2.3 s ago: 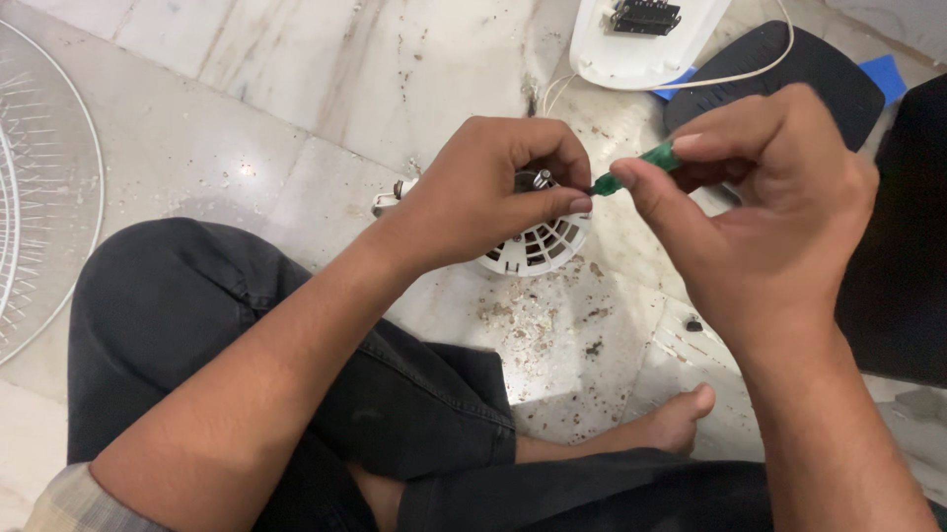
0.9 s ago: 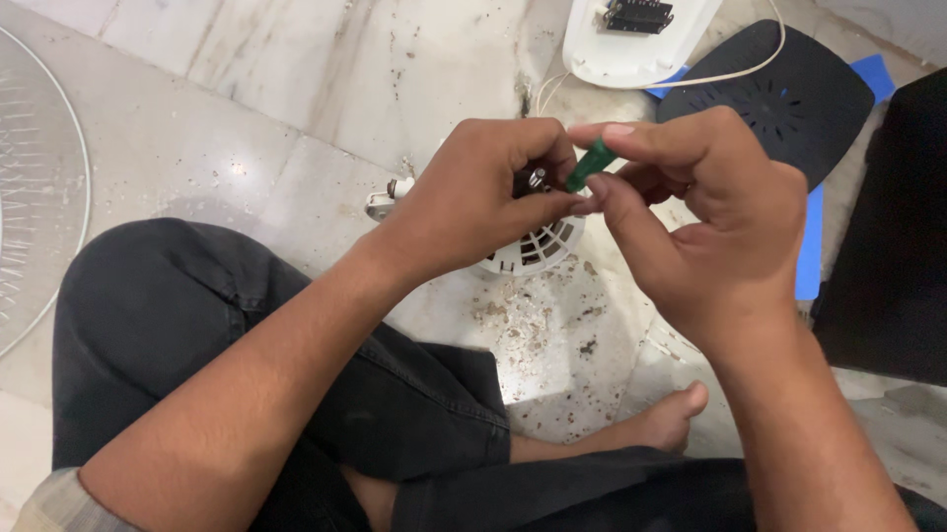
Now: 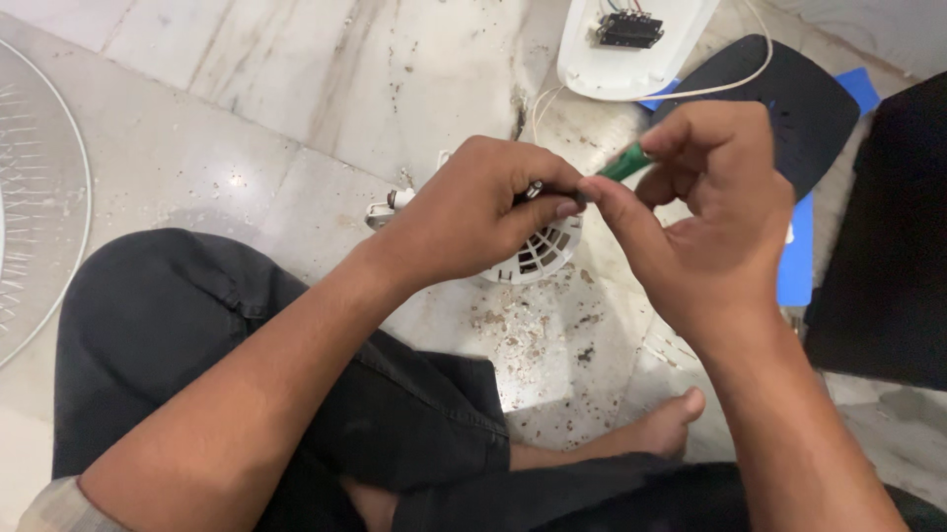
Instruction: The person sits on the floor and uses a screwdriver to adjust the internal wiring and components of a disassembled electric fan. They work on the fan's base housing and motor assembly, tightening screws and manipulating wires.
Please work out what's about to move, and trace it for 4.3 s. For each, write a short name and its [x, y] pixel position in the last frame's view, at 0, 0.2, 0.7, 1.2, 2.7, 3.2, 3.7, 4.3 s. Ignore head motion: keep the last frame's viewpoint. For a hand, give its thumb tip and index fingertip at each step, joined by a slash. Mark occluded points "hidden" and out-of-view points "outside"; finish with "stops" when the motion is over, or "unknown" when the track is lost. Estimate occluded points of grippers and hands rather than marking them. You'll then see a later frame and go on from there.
green-handled screwdriver: [614, 171] [630, 172] [689, 291] [679, 328] [680, 384] [626, 390] [629, 374] [632, 373]
left hand: [577, 207]/[586, 194] [589, 217]/[591, 153] [559, 295]/[557, 210] [541, 387]/[560, 278] [556, 394]/[573, 286] [572, 395]/[579, 287] [575, 395]/[589, 291] [577, 396]/[588, 294]
right hand: [592, 181]/[666, 138] [617, 178]/[666, 125] [701, 288]/[762, 253] [685, 335]/[727, 309] [704, 386]/[731, 366] [641, 387]/[670, 363] [639, 363]/[671, 340] [641, 359]/[676, 335]

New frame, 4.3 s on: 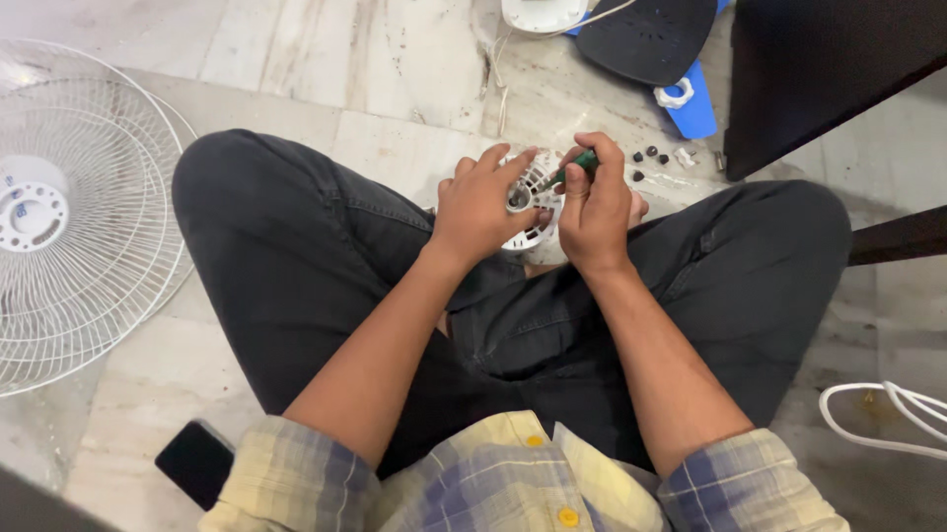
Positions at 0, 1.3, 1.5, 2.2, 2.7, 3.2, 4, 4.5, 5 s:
green-handled screwdriver: [567, 173] [563, 167] [560, 168] [558, 165] [560, 165] [563, 160] [556, 158] stops
left hand: [545, 220]/[533, 148] [543, 213]/[530, 151] [543, 212]/[530, 151] [543, 203]/[540, 165] [543, 187]/[542, 176] [544, 187]/[537, 179] [539, 188]/[542, 182] [532, 187]/[550, 150] [543, 180]/[550, 163]
right hand: [570, 162]/[583, 136] [566, 159]/[576, 130] [559, 164]/[572, 137] [552, 163]/[566, 136] [545, 166]/[559, 151] [552, 166]/[562, 136] [553, 161]/[567, 123] [549, 162]/[556, 133] [551, 166]/[560, 134]

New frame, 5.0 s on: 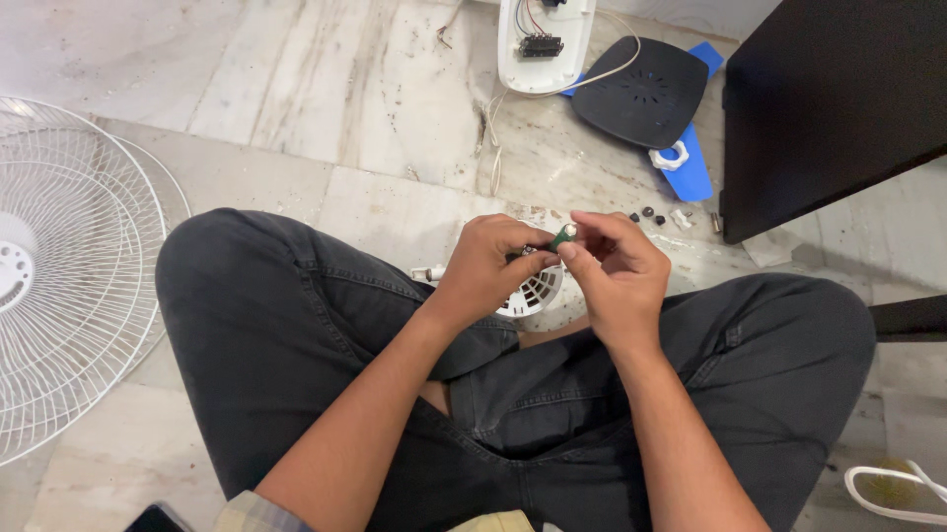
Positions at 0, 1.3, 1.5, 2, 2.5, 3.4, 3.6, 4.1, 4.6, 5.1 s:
right hand: [560, 247]/[570, 216] [572, 235]/[570, 222] [573, 236]/[568, 222] [571, 235]/[570, 225] [558, 241]/[566, 228] [575, 234]/[579, 222] [572, 237]/[571, 219] [569, 236]/[573, 212] [569, 232]/[572, 216] [576, 220]/[581, 201]

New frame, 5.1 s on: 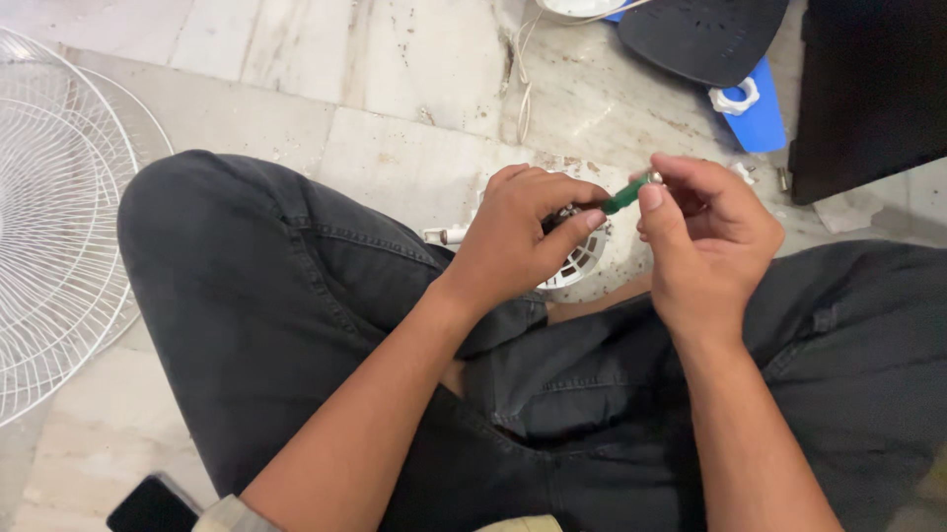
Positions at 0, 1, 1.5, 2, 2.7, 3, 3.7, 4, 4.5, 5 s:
right hand: [650, 187]/[659, 162] [642, 187]/[647, 184] [639, 189]/[651, 174] [631, 192]/[648, 178] [623, 201]/[646, 190] [628, 200]/[650, 189] [626, 202]/[650, 189] stops

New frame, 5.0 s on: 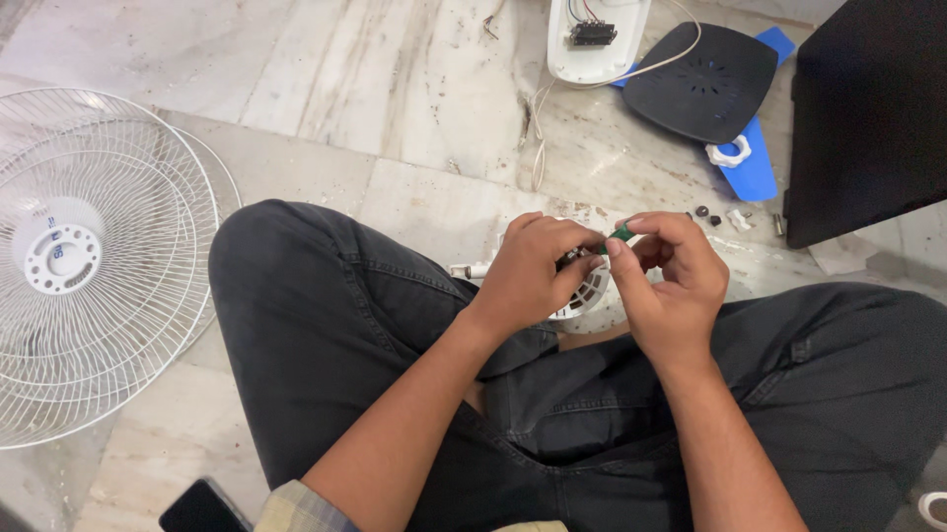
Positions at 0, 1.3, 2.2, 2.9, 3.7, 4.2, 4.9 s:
left hand: [595, 264]/[599, 250] [593, 265]/[598, 242] [577, 259]/[590, 243] [580, 258]/[591, 245] [574, 265]/[589, 251] [572, 274]/[575, 232] [571, 265]/[571, 238]
right hand: [612, 245]/[634, 226] [612, 241]/[637, 227] [616, 242]/[637, 217] [612, 242]/[635, 217] [615, 246]/[638, 223] [623, 246]/[648, 231] [631, 241]/[667, 218]

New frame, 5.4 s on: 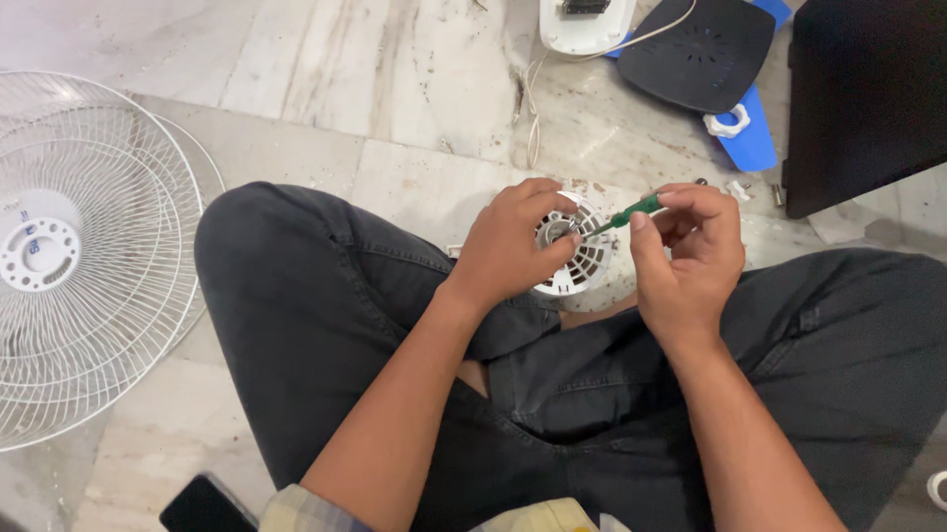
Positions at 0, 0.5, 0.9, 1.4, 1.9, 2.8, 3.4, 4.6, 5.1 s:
right hand: [636, 217]/[667, 204] [618, 224]/[663, 204] [628, 228]/[656, 204] [618, 225]/[661, 210] [624, 225]/[666, 211] stops

